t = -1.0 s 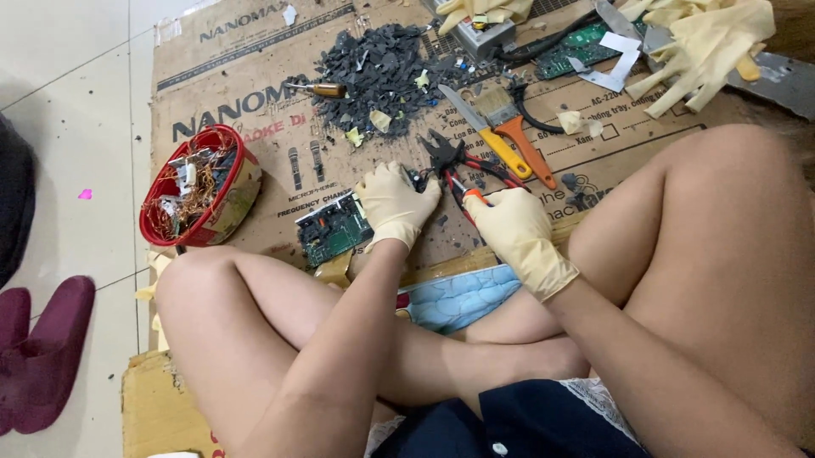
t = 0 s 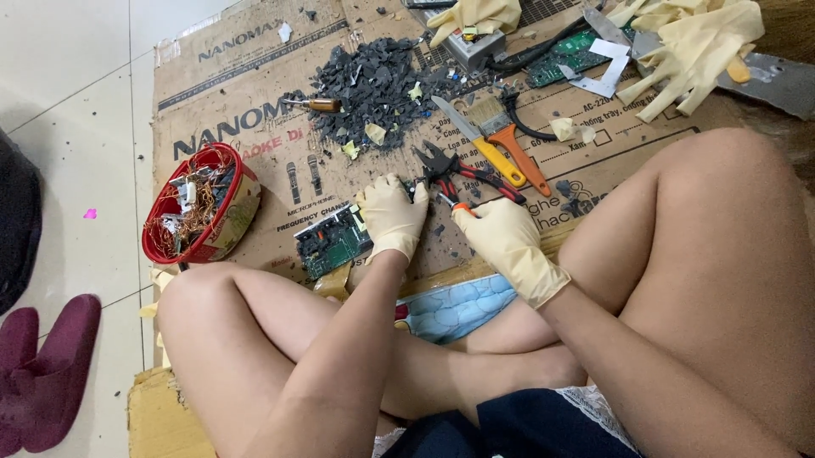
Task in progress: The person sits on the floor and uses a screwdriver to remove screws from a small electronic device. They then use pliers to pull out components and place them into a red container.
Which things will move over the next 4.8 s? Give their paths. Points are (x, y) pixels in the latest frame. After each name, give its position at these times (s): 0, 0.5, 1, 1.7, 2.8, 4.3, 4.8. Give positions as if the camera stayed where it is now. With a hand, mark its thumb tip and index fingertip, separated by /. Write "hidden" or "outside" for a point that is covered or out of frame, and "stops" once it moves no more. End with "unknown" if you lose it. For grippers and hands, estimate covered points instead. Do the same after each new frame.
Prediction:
orange and blue screwdriver: (461, 209) (539, 132) (516, 145) (551, 153) stops
red and black pliers: (453, 173) (453, 173) (453, 173) (462, 158) (498, 127) (452, 195) (446, 198)
green circuit board with metal bracket: (354, 230) (363, 218) (348, 223) (357, 219) (369, 226) (342, 212) (338, 214)
left hand: (422, 188)/(398, 186) (419, 212)/(383, 176) (415, 214)/(388, 185) (414, 211)/(387, 187) (418, 239)/(391, 196) (393, 214)/(366, 183) (390, 214)/(361, 182)
right hand: (460, 211)/(467, 227) (529, 143)/(555, 132) (446, 213)/(466, 191) (466, 186)/(488, 171) (479, 178)/(482, 168) (480, 228)/(478, 210) (469, 223)/(461, 194)

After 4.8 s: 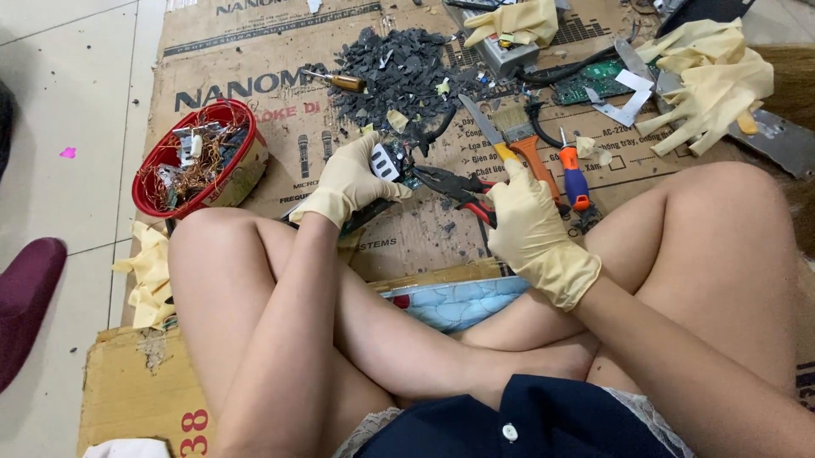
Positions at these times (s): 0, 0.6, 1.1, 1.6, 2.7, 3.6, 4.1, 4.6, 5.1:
red and black pliers: (469, 192) (463, 206) (468, 220) (484, 217) (461, 216) (466, 214) (463, 214) (478, 202) (466, 211)
left hand: (416, 197)/(388, 160) (416, 204)/(394, 164) (417, 203)/(397, 160) (412, 193)/(388, 152) (416, 205)/(396, 163) (413, 195)/(392, 157) (412, 193)/(395, 153) (417, 210)/(411, 156) (413, 192)/(405, 147)
right hand: (492, 218)/(491, 188) (480, 250)/(473, 242) (465, 248)/(455, 235) (478, 255)/(474, 242) (473, 250)/(469, 240) (486, 245)/(481, 208) (485, 238)/(480, 207) (479, 240)/(478, 232) (487, 247)/(481, 224)

